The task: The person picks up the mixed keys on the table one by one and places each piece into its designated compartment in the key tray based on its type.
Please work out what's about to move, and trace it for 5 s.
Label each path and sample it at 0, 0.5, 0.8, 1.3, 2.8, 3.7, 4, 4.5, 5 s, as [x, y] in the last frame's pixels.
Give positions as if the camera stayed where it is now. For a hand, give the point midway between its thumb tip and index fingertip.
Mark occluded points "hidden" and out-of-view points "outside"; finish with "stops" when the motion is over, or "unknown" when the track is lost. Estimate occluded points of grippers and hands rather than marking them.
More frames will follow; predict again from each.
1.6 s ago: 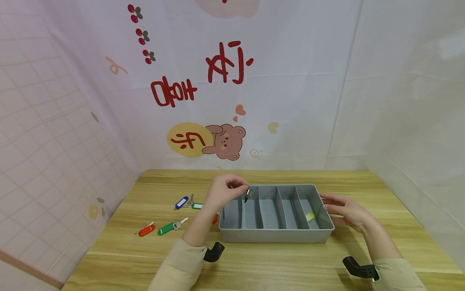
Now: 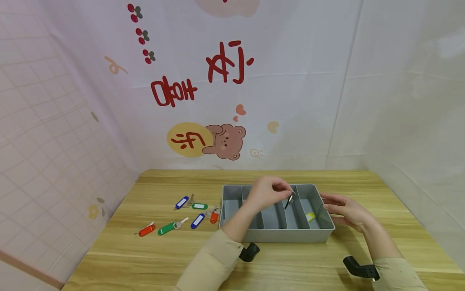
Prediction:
key with black tag: [289, 200] [292, 200] [291, 199] [289, 199] [289, 214] stops
left hand: [293, 194] [296, 193] [295, 191] [293, 191] [293, 192] [296, 197] [293, 198] [287, 200] [271, 196]

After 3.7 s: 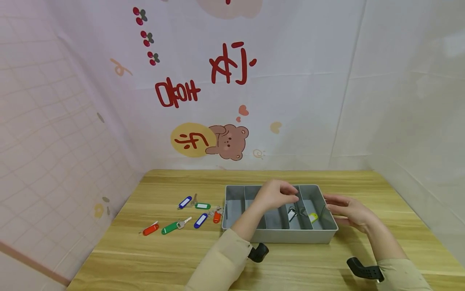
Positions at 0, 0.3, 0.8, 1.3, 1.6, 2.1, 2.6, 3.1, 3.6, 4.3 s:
left hand: [299, 197] [296, 198] [289, 200] [274, 195] [268, 193] [255, 188] [236, 187] [225, 189] [217, 189] [215, 196]

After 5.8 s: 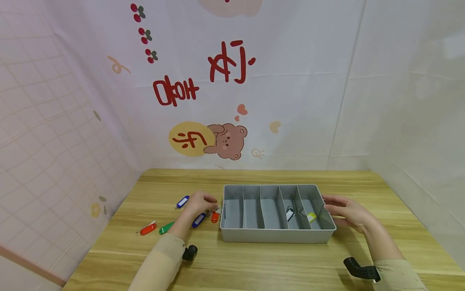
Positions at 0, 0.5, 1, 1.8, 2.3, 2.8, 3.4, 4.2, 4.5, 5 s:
key with red tag: [215, 217] [215, 217] [215, 217] [214, 215] [217, 204] [216, 198] [219, 193] [226, 189] [231, 189] [238, 191]
left hand: [216, 206] [217, 208] [217, 210] [216, 209] [215, 199] [214, 195] [216, 189] [224, 184] [228, 184] [236, 186]

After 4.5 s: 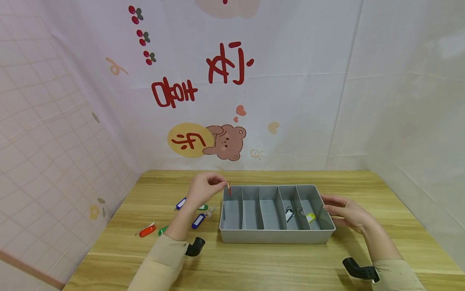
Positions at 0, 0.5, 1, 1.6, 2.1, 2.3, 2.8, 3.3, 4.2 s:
key with red tag: [230, 190] [237, 193] [247, 193] [260, 199] [267, 202] [269, 204] [267, 207] [266, 208] [269, 214]
left hand: [227, 185] [235, 187] [246, 188] [261, 193] [267, 196] [269, 198] [267, 201] [264, 202] [265, 198]

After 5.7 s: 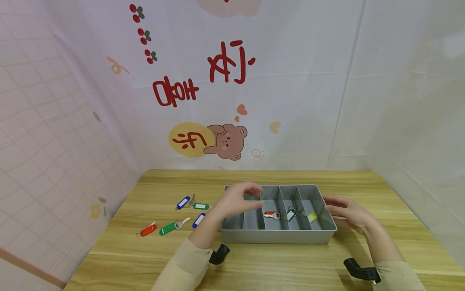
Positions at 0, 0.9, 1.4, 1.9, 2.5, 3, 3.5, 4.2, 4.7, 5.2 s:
left hand: [264, 199] [243, 203] [223, 202] [206, 203] [178, 204] [159, 205] [144, 215] [141, 230] [140, 233] [139, 235]

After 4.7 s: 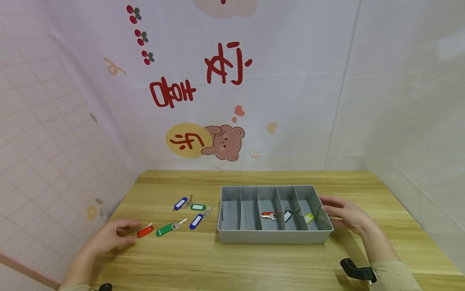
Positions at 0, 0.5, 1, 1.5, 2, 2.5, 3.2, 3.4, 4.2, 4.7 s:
key with red tag: [145, 231] [145, 231] [145, 231] [146, 231] [147, 231] [147, 231] [146, 228] [146, 229] [143, 221] [144, 217]
left hand: [137, 234] [136, 236] [135, 237] [136, 237] [136, 238] [141, 237] [139, 233] [137, 231] [135, 223] [136, 217]

